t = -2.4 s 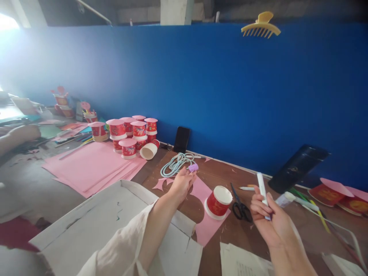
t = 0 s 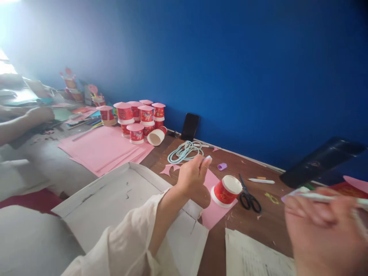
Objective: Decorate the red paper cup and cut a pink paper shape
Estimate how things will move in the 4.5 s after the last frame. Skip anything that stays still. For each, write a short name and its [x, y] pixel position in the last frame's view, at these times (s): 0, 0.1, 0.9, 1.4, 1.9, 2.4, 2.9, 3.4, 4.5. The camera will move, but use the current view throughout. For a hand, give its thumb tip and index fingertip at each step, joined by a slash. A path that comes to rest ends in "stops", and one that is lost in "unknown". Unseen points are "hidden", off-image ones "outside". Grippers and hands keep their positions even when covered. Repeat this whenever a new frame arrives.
white marker pen: [309, 197] [315, 198] [286, 197] [277, 196] [273, 194] [274, 196] [271, 207] [257, 206] [251, 205]
small lavender marker cap: [208, 159] [201, 163] [192, 170] stops
red paper cup: [227, 192] [227, 192] [227, 192] [238, 195] [235, 193] stops
left hand: [207, 161]/[204, 170] [201, 163]/[198, 168] [236, 197]/[221, 159] [236, 208]/[229, 168] [236, 212]/[227, 168] [234, 208]/[228, 178] [233, 207]/[227, 185] stops

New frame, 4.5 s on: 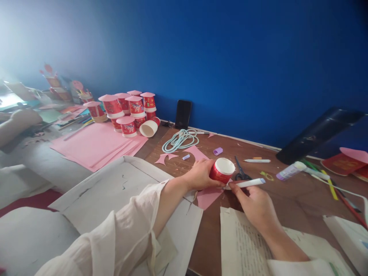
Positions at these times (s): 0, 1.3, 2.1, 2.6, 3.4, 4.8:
white marker pen: [246, 184] [246, 184] [247, 182] [250, 177] [246, 165] hidden
left hand: [228, 188]/[221, 168] [226, 177]/[225, 169] [225, 175]/[225, 171] [227, 175]/[226, 173] stops
right hand: [232, 182]/[231, 187] [231, 182]/[230, 186] [233, 181]/[232, 187] [235, 177]/[236, 185] [234, 167]/[237, 178] unknown

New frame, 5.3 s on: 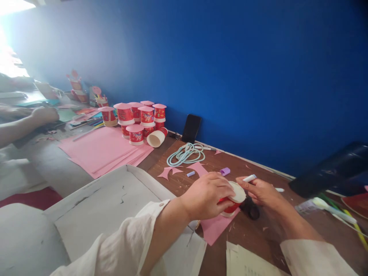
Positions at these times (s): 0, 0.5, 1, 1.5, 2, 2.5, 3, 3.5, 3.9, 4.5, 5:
white marker pen: [248, 179] [248, 181] [239, 176] [234, 173] [226, 170] [295, 184] [296, 256] [307, 255] [238, 237] [222, 210] [227, 214]
left hand: [237, 204]/[237, 200] [236, 202]/[236, 199] [236, 203]/[236, 199] [237, 202]/[236, 199] [237, 202]/[234, 200] [231, 198]/[234, 199] [212, 199]/[234, 199] [214, 200]/[233, 202] [216, 193]/[233, 200] [221, 191]/[234, 200] [220, 194]/[229, 202]
right hand: [237, 177]/[236, 182] [241, 175]/[243, 184] [230, 173]/[232, 182] [222, 173]/[227, 180] [216, 173]/[220, 178] [306, 175]/[295, 180] [318, 252]/[300, 247] [309, 261]/[311, 254] [233, 238]/[227, 221] [214, 207]/[215, 199] [216, 210]/[218, 205]

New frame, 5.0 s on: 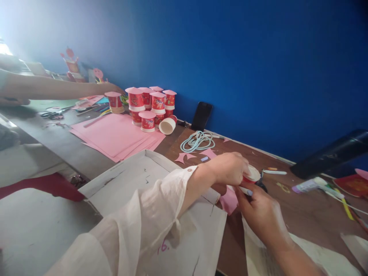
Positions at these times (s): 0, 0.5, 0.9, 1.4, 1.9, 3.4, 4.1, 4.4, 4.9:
white marker pen: [246, 191] [247, 194] [255, 199] [267, 202] [271, 195] [280, 193] [296, 191] stops
red paper cup: [250, 176] [248, 178] [248, 179] [247, 180] [247, 180] [254, 182] [247, 177] [246, 171] [224, 146]
left hand: [238, 175]/[246, 181] [238, 175]/[245, 181] [236, 179]/[246, 182] [237, 173]/[248, 180] [236, 171]/[249, 179] [240, 182]/[250, 183] [255, 193]/[244, 161] [254, 185]/[241, 163] [227, 153]/[218, 138]
right hand: [235, 187]/[235, 184] [239, 192]/[238, 188] [249, 196]/[249, 195] [265, 196]/[262, 201] [267, 189]/[266, 203] [281, 190]/[272, 192] [295, 190]/[288, 182] [292, 189]/[285, 182] [293, 192]/[290, 180]

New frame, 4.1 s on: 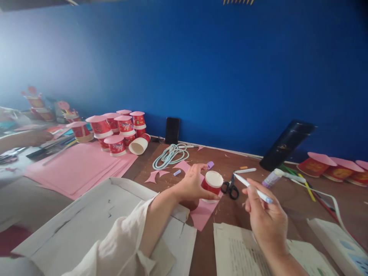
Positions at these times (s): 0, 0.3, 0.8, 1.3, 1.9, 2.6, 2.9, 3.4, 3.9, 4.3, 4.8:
white marker pen: [253, 189] [250, 190] [251, 190] [244, 189] [243, 189] [241, 188] [245, 188] [238, 174] [216, 177] stops
small lavender marker cap: [177, 172] [177, 172] [177, 172] [177, 172] [177, 172] [177, 172] [182, 170] [192, 166] [195, 172] [199, 174] [200, 174]
red paper cup: [212, 184] [210, 178] [188, 157] [189, 155] [199, 152] stops
left hand: [219, 200]/[209, 168] [216, 191]/[206, 170] [193, 163]/[182, 150] [192, 162]/[185, 149] [201, 156]/[194, 147] [178, 146]/[178, 135] [182, 168]/[179, 167] [194, 168]/[194, 167] [198, 173]/[200, 170] [200, 177]/[202, 172] [201, 176]/[203, 175]
right hand: [249, 188]/[247, 180] [247, 188]/[245, 181] [247, 191]/[247, 178] [240, 192]/[241, 179] [235, 193]/[235, 180] [236, 191]/[236, 179] [243, 189]/[242, 179] [241, 172]/[235, 170] [213, 178]/[214, 174] [211, 178]/[212, 173] [213, 173]/[211, 183]

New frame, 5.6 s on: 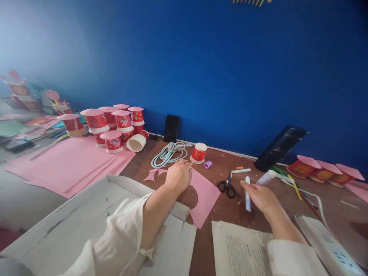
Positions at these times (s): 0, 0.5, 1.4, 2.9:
white marker pen: [248, 194] [248, 200] [247, 212] hidden
small lavender marker cap: [248, 207] [248, 210] [248, 215] hidden
pink paper piece with curved cutouts: [204, 195] [204, 194] [206, 184] [215, 165]
black scissors: [227, 186] [226, 185] [236, 174] [235, 174]
left hand: [190, 167]/[192, 167] [184, 174]/[184, 177] [189, 171]/[189, 174] [195, 159]/[189, 161]
right hand: [240, 180]/[248, 192] [225, 184]/[228, 181] [234, 172]/[232, 169] [226, 173]/[230, 163]

